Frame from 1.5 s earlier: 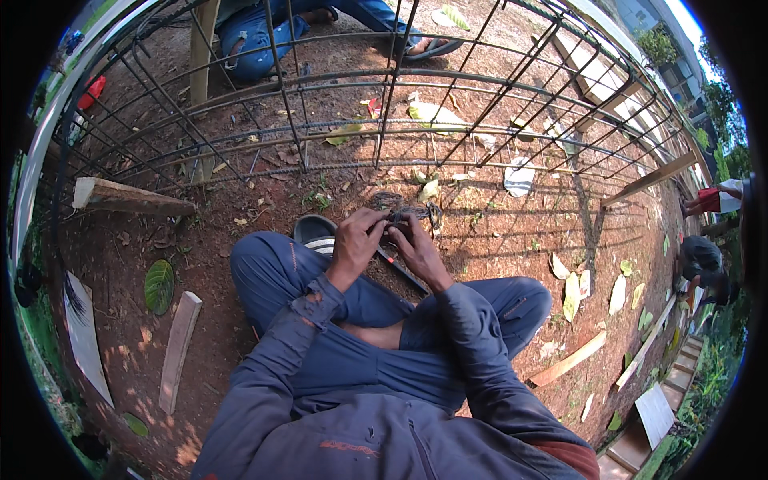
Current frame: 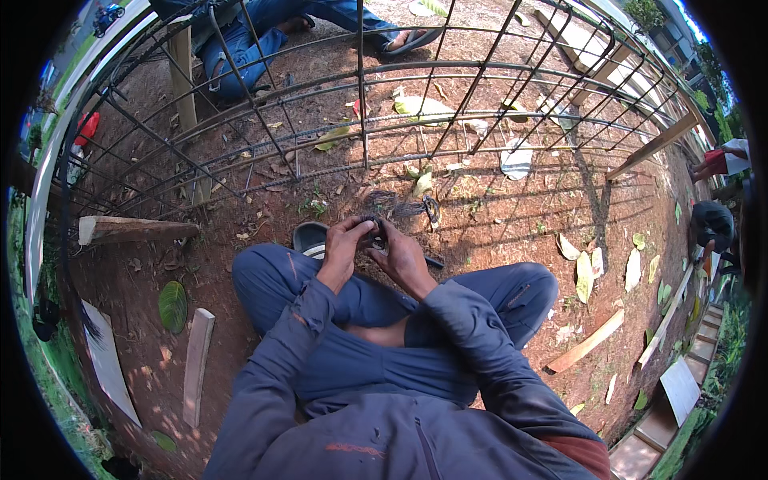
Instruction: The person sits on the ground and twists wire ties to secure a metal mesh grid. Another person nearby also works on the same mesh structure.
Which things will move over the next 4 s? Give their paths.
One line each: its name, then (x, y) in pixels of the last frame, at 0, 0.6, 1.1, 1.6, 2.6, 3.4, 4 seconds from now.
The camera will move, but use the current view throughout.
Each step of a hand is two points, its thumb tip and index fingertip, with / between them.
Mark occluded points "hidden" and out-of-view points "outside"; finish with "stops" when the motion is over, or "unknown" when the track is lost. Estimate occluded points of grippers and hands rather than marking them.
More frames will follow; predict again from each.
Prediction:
left hand: (369, 225)/(370, 219) (368, 228)/(370, 223) (370, 226)/(372, 223) (367, 219)/(367, 221) (355, 213)/(357, 218) stops
right hand: (369, 252)/(381, 218) (374, 252)/(381, 223) (372, 254)/(379, 224) (374, 246)/(381, 218) (380, 237)/(385, 230) stops

